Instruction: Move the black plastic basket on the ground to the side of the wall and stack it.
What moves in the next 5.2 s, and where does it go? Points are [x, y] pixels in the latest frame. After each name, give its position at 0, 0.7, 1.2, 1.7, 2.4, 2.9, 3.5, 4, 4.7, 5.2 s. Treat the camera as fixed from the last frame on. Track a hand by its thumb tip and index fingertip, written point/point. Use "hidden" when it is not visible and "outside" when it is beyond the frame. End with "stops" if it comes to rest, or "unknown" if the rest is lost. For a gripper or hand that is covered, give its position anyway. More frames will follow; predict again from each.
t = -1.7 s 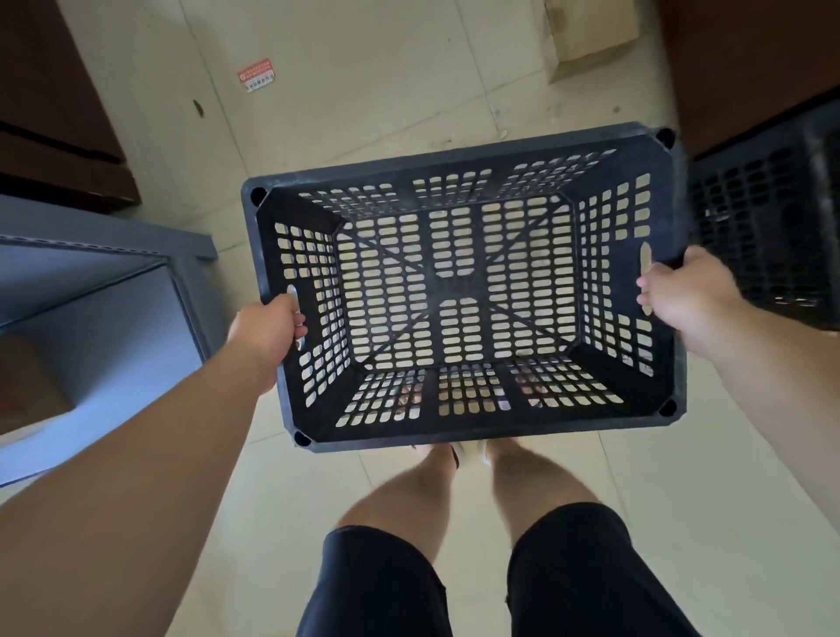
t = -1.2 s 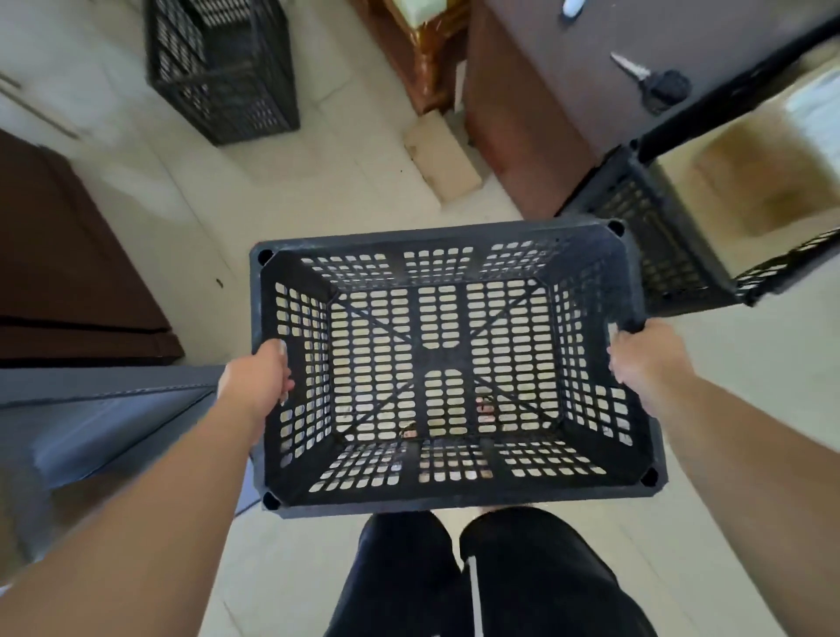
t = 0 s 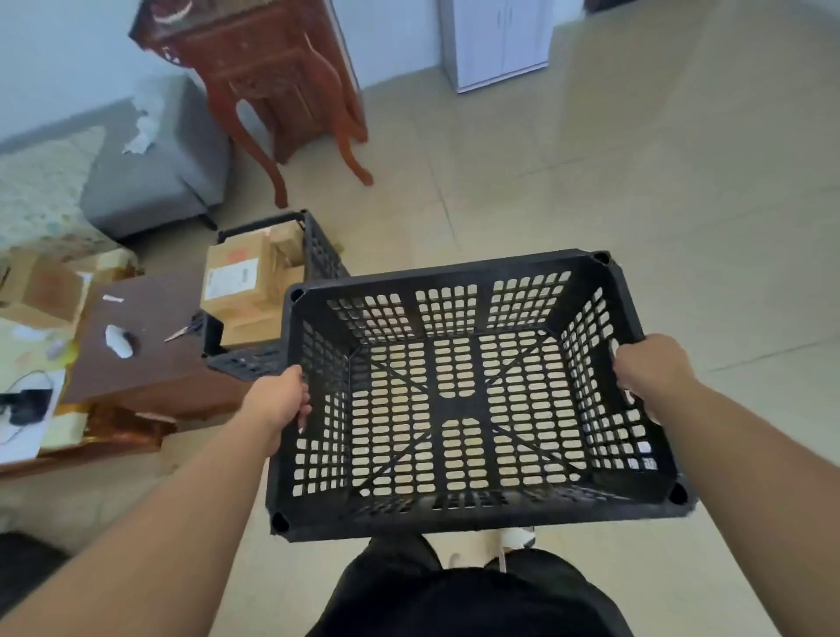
black plastic basket: [470, 398] [667, 266] outside outside outside outside outside outside outside outside
left hand: [297, 370]/[307, 391] [544, 167]/[540, 190] [760, 54]/[747, 75] outside outside outside outside outside outside outside
right hand: [618, 353]/[625, 363] outside outside outside outside outside outside unknown

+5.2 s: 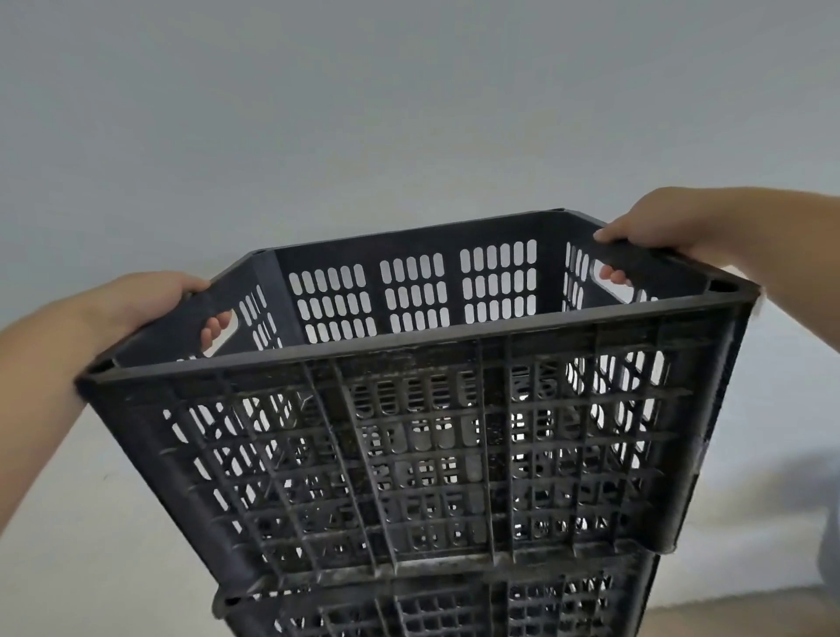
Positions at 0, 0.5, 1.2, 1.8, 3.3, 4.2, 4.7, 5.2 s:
black plastic basket: [427, 401] [423, 400] [419, 409] [431, 434] [428, 425] [420, 440] [408, 506] [421, 453]
left hand: [217, 296]/[220, 324] [212, 289]/[222, 317] [161, 325]/[186, 336] [145, 458]/[213, 448] [194, 504]/[203, 485] [202, 531]/[175, 480] [130, 395]/[80, 333] [367, 288]/[353, 291]
right hand: [597, 238]/[605, 258] [587, 239]/[599, 268] [609, 264]/[625, 280] [660, 408]/[658, 415] [656, 455]/[648, 459] [650, 452]/[669, 432] [679, 313]/[727, 217] [430, 282]/[425, 244]

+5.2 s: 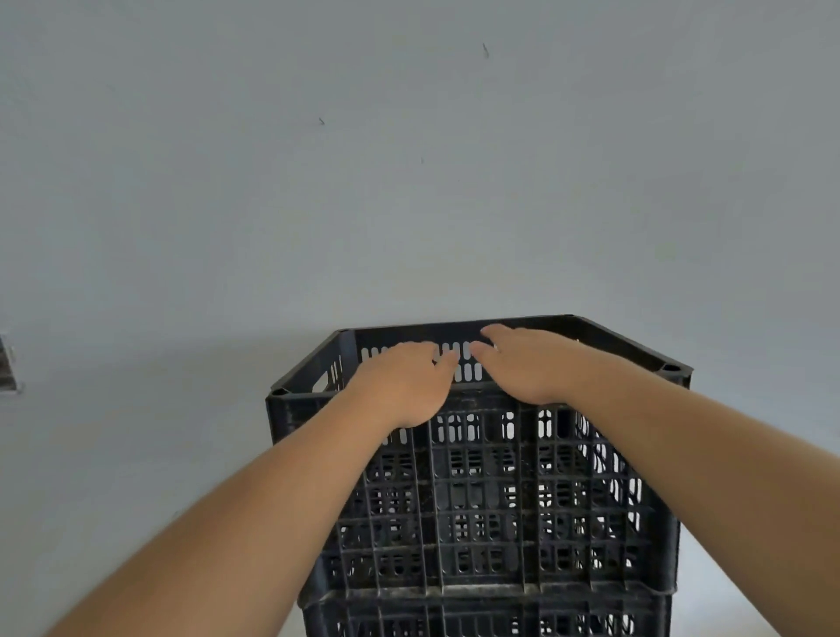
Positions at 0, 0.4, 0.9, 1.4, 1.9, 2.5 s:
black plastic basket: [479, 460] [479, 448] [484, 445] [481, 431] [463, 415] [462, 417]
left hand: [451, 348]/[435, 352] [454, 361]/[455, 359] [443, 374]/[449, 370] [388, 341]/[388, 327] [386, 343]/[382, 337] [386, 338]/[378, 323]
right hand: [490, 346]/[485, 325] [495, 363]/[482, 361] [496, 371]/[487, 375] [526, 286]/[533, 284] [544, 326]/[564, 317] [528, 325]/[539, 304]

